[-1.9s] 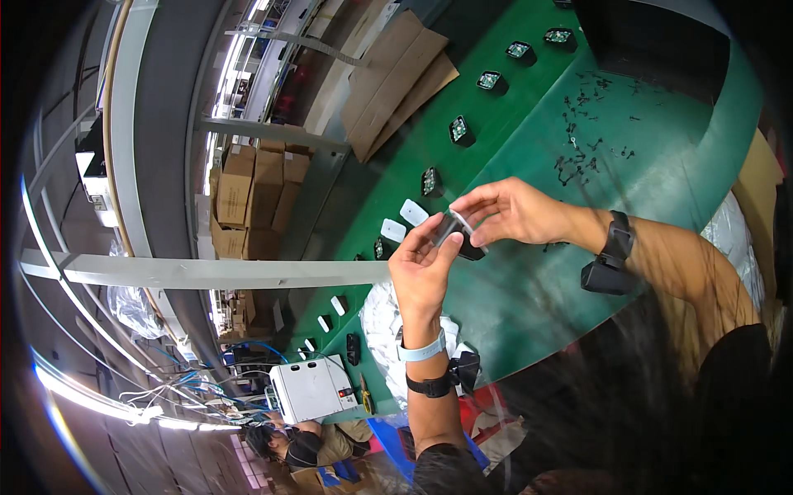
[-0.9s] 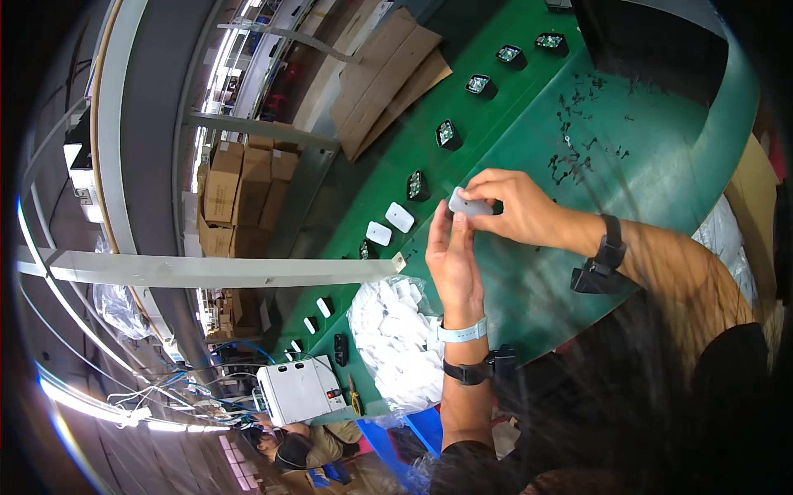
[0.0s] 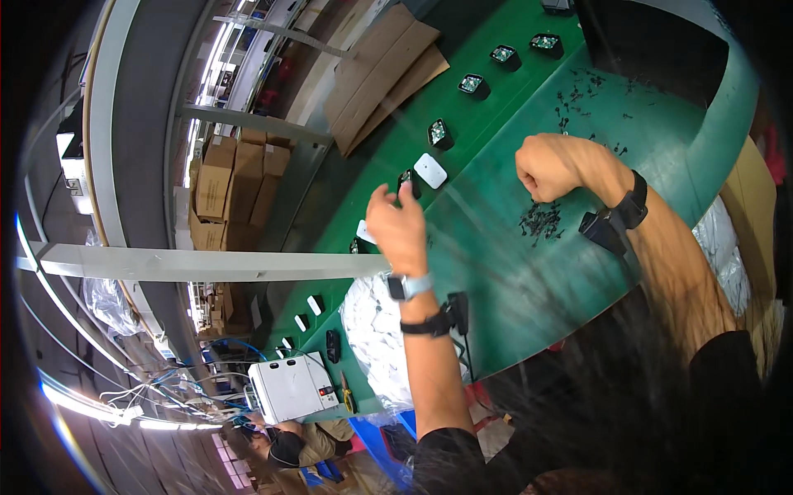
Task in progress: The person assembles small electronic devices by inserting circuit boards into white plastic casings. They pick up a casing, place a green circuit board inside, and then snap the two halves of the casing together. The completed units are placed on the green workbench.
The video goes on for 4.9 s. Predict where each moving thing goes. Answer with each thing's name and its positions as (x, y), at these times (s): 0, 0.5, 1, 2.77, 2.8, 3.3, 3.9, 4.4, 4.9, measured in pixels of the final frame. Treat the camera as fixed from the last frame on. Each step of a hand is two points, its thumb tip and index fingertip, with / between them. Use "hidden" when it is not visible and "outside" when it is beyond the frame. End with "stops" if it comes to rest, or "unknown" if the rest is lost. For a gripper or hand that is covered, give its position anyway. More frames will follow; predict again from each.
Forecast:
white plastic cover 2: hidden hidden hidden (459, 239) (459, 242) (466, 266) (474, 273) (467, 269) (470, 257)
left hand: (404, 185)/(389, 188) (412, 284)/(403, 279) (409, 321)/(398, 305) (468, 261)/(451, 245) (469, 261)/(446, 243) (465, 262)/(444, 238) (458, 261)/(467, 245) (472, 263)/(474, 247) (461, 263)/(470, 241)
right hand: (547, 188)/(545, 189) (561, 179)/(565, 170) (511, 203)/(511, 195) (486, 238)/(485, 231) (486, 240)/(485, 233) (486, 249)/(486, 241) (494, 261)/(491, 255) (495, 266)/(487, 256) (481, 284)/(446, 249)

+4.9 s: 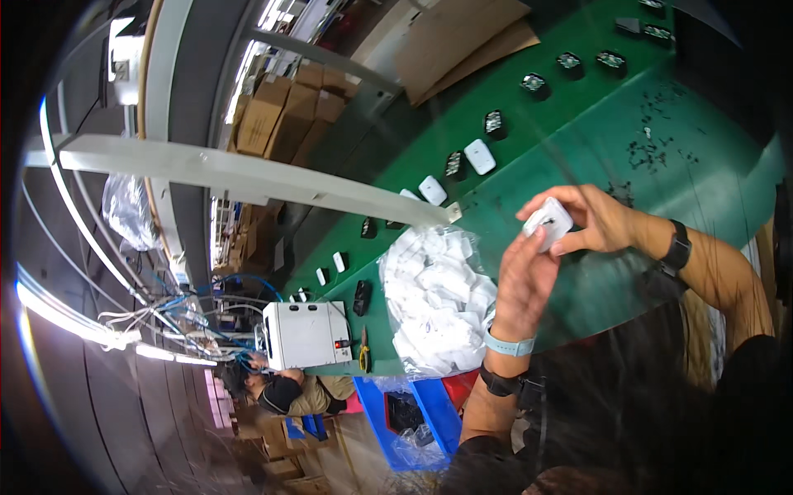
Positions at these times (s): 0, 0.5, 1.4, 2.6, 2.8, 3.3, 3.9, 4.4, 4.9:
white plastic cover 2: (548, 224) (578, 173) (580, 167) (570, 180) (561, 192) (550, 191) (524, 155) (493, 142) (486, 154)
black casing with circuit board 2: (368, 228) (368, 228) (368, 228) (442, 261) (527, 221) (539, 204) hidden hidden hidden
left hand: (537, 229)/(545, 210) (428, 473)/(418, 465) (312, 391)/(306, 388) (424, 276)/(418, 245) (514, 230)/(501, 204) (542, 208)/(525, 182) (517, 148)/(512, 145) (495, 140)/(486, 156) (452, 256)/(440, 245)
right hand: (556, 252)/(527, 211) (583, 189)/(558, 157) (584, 179)/(559, 151) (577, 192)/(551, 162) (570, 210)/(550, 174) (565, 215)/(544, 181) (563, 175)/(560, 135) (621, 172)/(619, 174) (621, 172)/(621, 171)

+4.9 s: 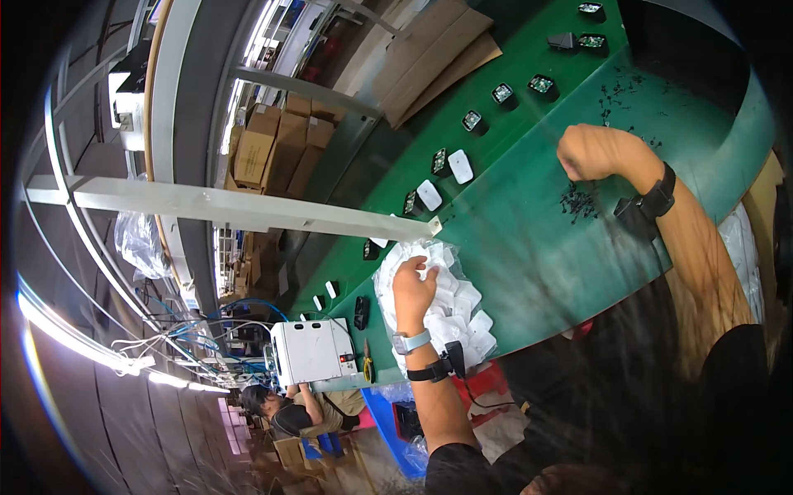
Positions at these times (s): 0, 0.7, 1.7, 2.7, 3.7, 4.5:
white plastic cover 3: hidden hidden (506, 206) (505, 207) (523, 170) (530, 158)
black casing with circuit board 3: (370, 250) (370, 250) (370, 250) (370, 250) hidden (334, 263)
left hand: (436, 268)/(424, 260) (433, 273)/(428, 266) (514, 244)/(508, 236) (505, 210)/(507, 200) (366, 247)/(369, 246) (335, 270)/(327, 269)
right hand: (581, 170)/(581, 170) (547, 180)/(549, 180) (522, 212)/(525, 204) (512, 208)/(504, 193) (531, 177)/(509, 147) (538, 164)/(513, 138)

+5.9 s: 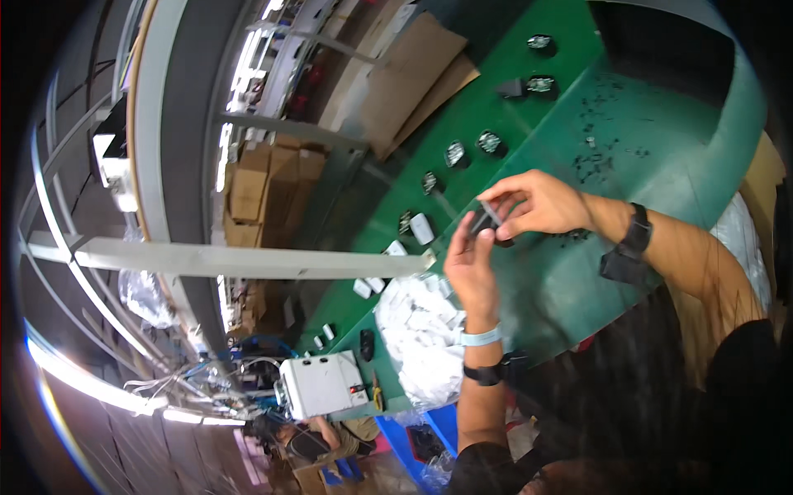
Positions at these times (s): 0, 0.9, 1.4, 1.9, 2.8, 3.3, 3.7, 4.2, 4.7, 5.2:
white plastic cover 3: (491, 213) (486, 229) (487, 215) (460, 186) (431, 212) stops
black casing with circuit board 3: (486, 224) (471, 241) hidden hidden hidden hidden hidden hidden hidden hidden
white plastic cover 4: hidden hidden hidden hidden hidden hidden hidden hidden (469, 271) (499, 234)
left hand: (485, 231)/(472, 211) (487, 244)/(467, 230) (484, 212)/(468, 203) (457, 186)/(448, 188) (438, 297)/(432, 286) (442, 312)/(435, 305) (445, 299)/(439, 295) (448, 295)/(440, 294) (473, 272)/(465, 270) (494, 230)/(486, 219)
right hand: (504, 236)/(483, 203) (506, 250)/(480, 214) (514, 230)/(494, 196) (532, 162)/(532, 160) (575, 192)/(572, 194) (505, 188)/(486, 115) unknown

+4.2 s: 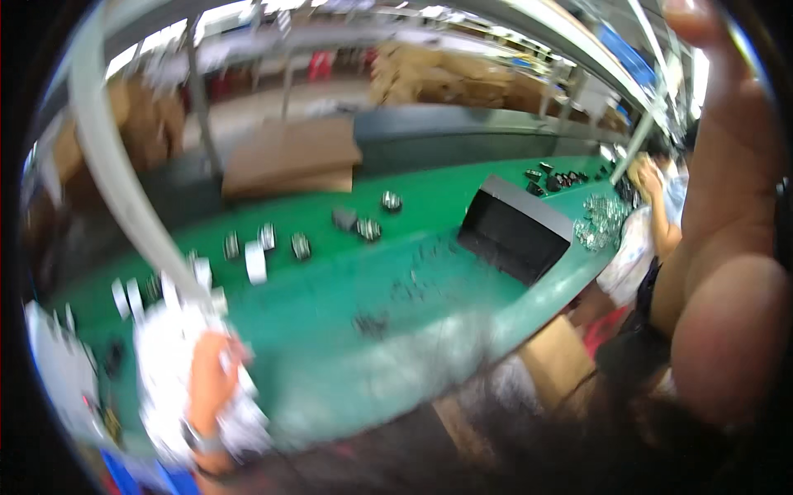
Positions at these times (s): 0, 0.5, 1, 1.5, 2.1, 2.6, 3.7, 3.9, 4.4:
white plastic cover 4: hidden (271, 330) (300, 312) (308, 315) (313, 307) (317, 311) (365, 264) (363, 262) (346, 282)
black casing with circuit board 4: (154, 287) (154, 287) (154, 287) (154, 287) (154, 287) (154, 287) (136, 306) (115, 289) (300, 313)
left hand: (237, 348)/(231, 342) (277, 331)/(267, 328) (299, 307)/(291, 297) (311, 317)/(292, 300) (321, 317)/(313, 304) (320, 320)/(315, 312) (138, 310)/(135, 304) (117, 299)/(109, 290) (290, 326)/(276, 292)
right hand: (616, 355)/(749, 196) (441, 222)/(447, 166) (353, 311)/(354, 311) (335, 307)/(338, 305) (334, 315)/(327, 303) (325, 317)/(321, 293) (372, 284)/(355, 257) (371, 286)/(351, 257) (360, 297)/(331, 267)

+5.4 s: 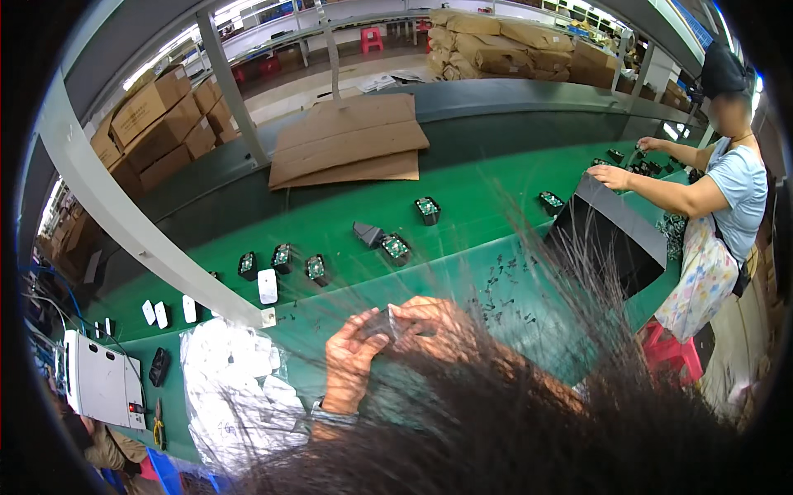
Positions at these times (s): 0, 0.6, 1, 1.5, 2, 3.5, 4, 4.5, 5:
white plastic cover 4: (393, 325) (390, 329) (395, 337) (451, 227) (433, 229) stops
white plastic cover 5: hidden hidden hidden hidden hidden (390, 314) (391, 316) (390, 331) (395, 322)
left hand: (386, 337)/(374, 310) (387, 333)/(376, 310) (380, 340)/(373, 325) (389, 333)/(378, 317) (271, 381)/(271, 356) (398, 325)/(396, 308) (391, 330)/(381, 308) (391, 331)/(390, 318) (404, 339)/(404, 315)
right hand: (400, 353)/(388, 312) (392, 341)/(389, 305) (390, 350)/(394, 317) (455, 227)/(459, 207) (426, 285)/(425, 275) (412, 326)/(410, 317) (410, 326)/(410, 317) stops

